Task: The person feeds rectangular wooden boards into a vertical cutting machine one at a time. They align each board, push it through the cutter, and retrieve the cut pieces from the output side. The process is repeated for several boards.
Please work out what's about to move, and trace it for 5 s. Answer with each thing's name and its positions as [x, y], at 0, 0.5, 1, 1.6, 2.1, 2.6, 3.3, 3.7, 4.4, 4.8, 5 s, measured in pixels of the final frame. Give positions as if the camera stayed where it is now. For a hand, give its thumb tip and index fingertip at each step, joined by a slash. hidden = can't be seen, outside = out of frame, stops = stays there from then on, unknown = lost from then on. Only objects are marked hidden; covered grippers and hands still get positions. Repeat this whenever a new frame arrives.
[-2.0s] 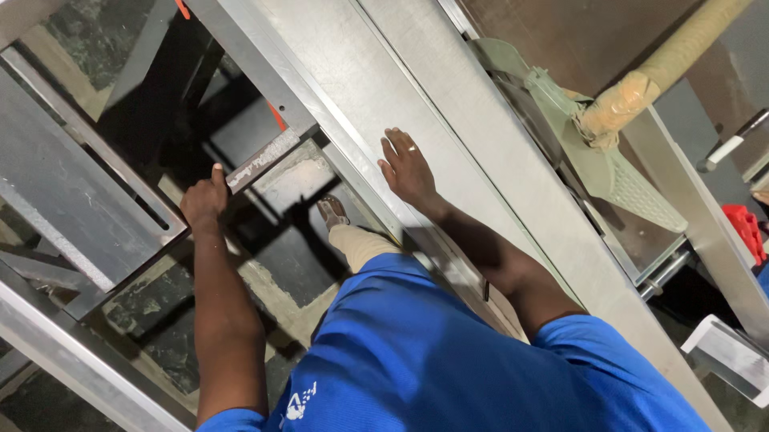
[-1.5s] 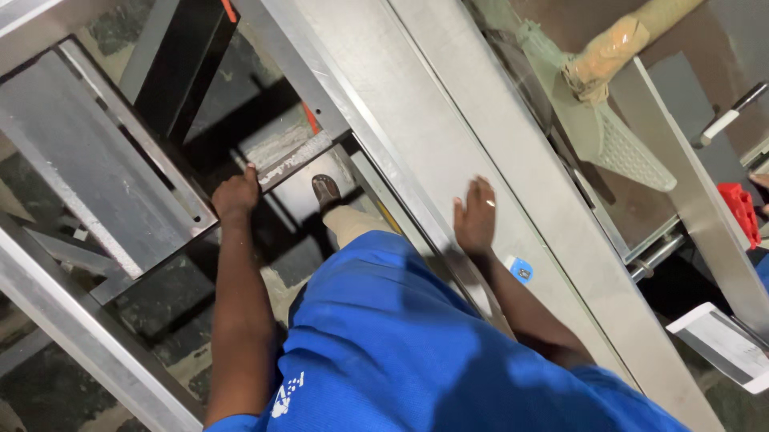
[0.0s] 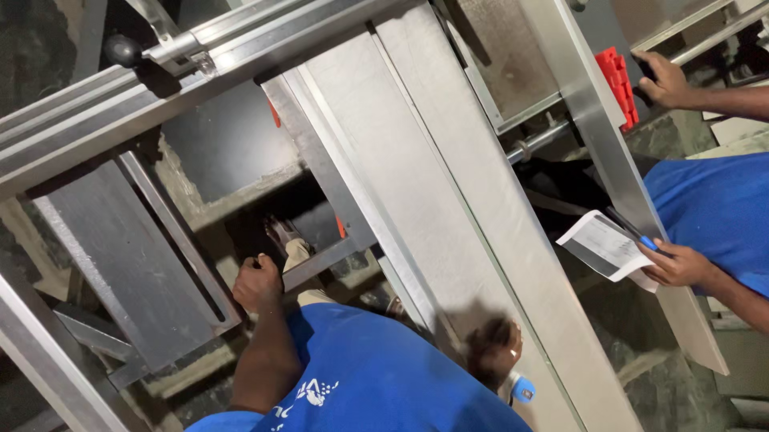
aluminium sliding saw table with outrigger frame: [430, 206] [456, 227] [464, 233] [450, 220] stops
left hand: [261, 256]/[257, 262] [271, 263]/[263, 267] [273, 262]/[267, 267] [270, 265]/[262, 270] [272, 262]/[263, 266] [278, 257]/[268, 260] [282, 255]/[273, 263] [297, 253]/[289, 262] [326, 270]/[310, 254] [337, 269]/[318, 247] [338, 266]/[323, 243]
right hand: [477, 330]/[502, 320] [486, 336]/[513, 327] [489, 337]/[515, 327] [496, 335]/[520, 324] [496, 331]/[521, 319] [498, 329]/[523, 318] [492, 325]/[516, 313] [492, 324]/[514, 313] [496, 292]/[515, 283] [505, 291]/[528, 289] [512, 295]/[536, 296]

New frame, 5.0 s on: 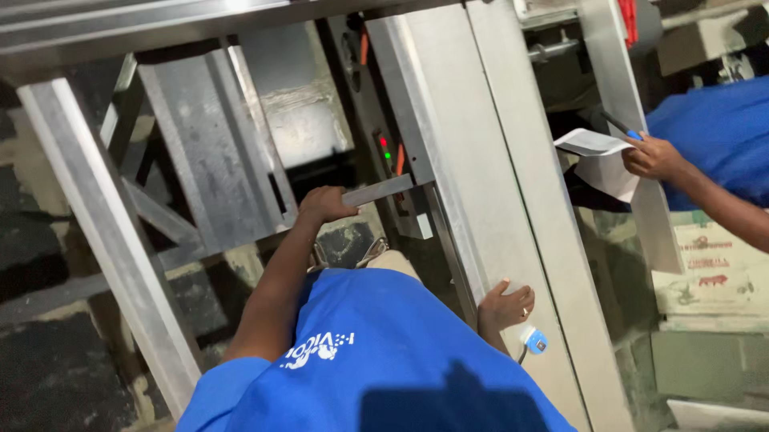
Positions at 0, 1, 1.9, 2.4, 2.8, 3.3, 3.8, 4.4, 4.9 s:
wood-grain board with red label: hidden [251, 283] [251, 283] [251, 283] [251, 283] [251, 283] [268, 242] stops
left hand: [355, 214]/[343, 193] [329, 229]/[315, 213] [339, 341]/[330, 332] [303, 351]/[323, 323] [327, 267]/[354, 261] [316, 369]/[312, 366] [286, 317]/[300, 310] [281, 303]/[303, 315] [274, 295]/[297, 310]
right hand: [507, 278]/[528, 284] [567, 194]/[577, 184] [539, 189]/[534, 184] [472, 245]/[475, 231] [504, 241]/[508, 226] [453, 265]/[465, 242] [431, 255]/[446, 229] [426, 251]/[437, 230] [420, 247]/[431, 227]

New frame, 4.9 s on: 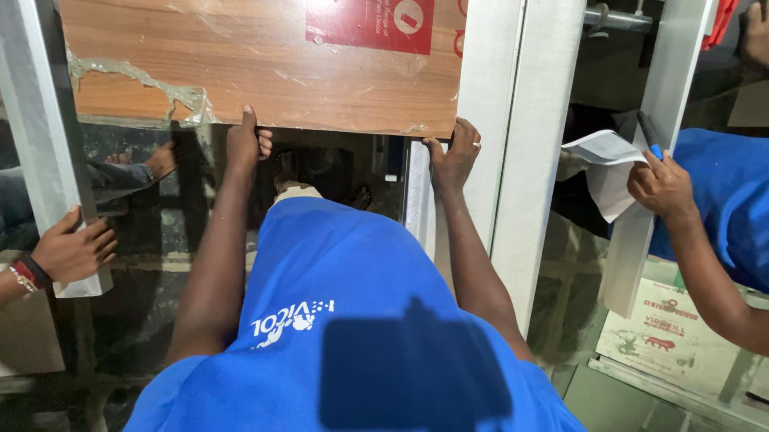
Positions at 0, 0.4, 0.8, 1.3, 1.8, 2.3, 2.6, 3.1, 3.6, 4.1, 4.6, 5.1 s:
wood-grain board with red label: [267, 30] [259, 22] [249, 18] outside outside outside outside outside outside outside outside outside
left hand: [249, 105]/[267, 136] [274, 73]/[274, 97] [290, 77]/[279, 86] [292, 79]/[278, 77] [276, 65]/[272, 56] [273, 44]/[269, 36] [272, 30]/[267, 24] [299, 2]/outside outside [346, 18]/[340, 9] [405, 86]/[442, 55] [396, 108]/[411, 86]
right hand: [424, 139]/[447, 124] [422, 130]/[445, 114] [421, 124]/[444, 111] [421, 127]/[438, 124] [412, 121]/[428, 122] [410, 111]/[427, 113] [407, 101]/[425, 105] [402, 85]/[422, 85] [402, 79]/[422, 77] [405, 79]/[438, 78] [414, 82]/[436, 71] [399, 106]/[410, 97]

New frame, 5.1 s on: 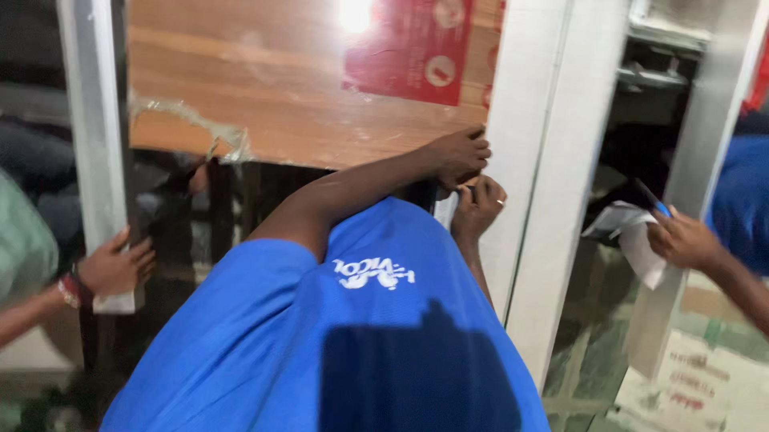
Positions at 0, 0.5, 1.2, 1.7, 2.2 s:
wood-grain board with red label: [310, 54] [288, 77] [321, 31] [342, 16] [331, 10]
left hand: [456, 189]/[472, 169] [439, 189]/[456, 169] [420, 165]/[447, 139] [432, 159]/[447, 138] [440, 149]/[450, 140]
right hand: [461, 189]/[473, 181] [446, 187]/[458, 178] [424, 168]/[443, 155] [447, 166]/[462, 157] [608, 160]/[635, 170]

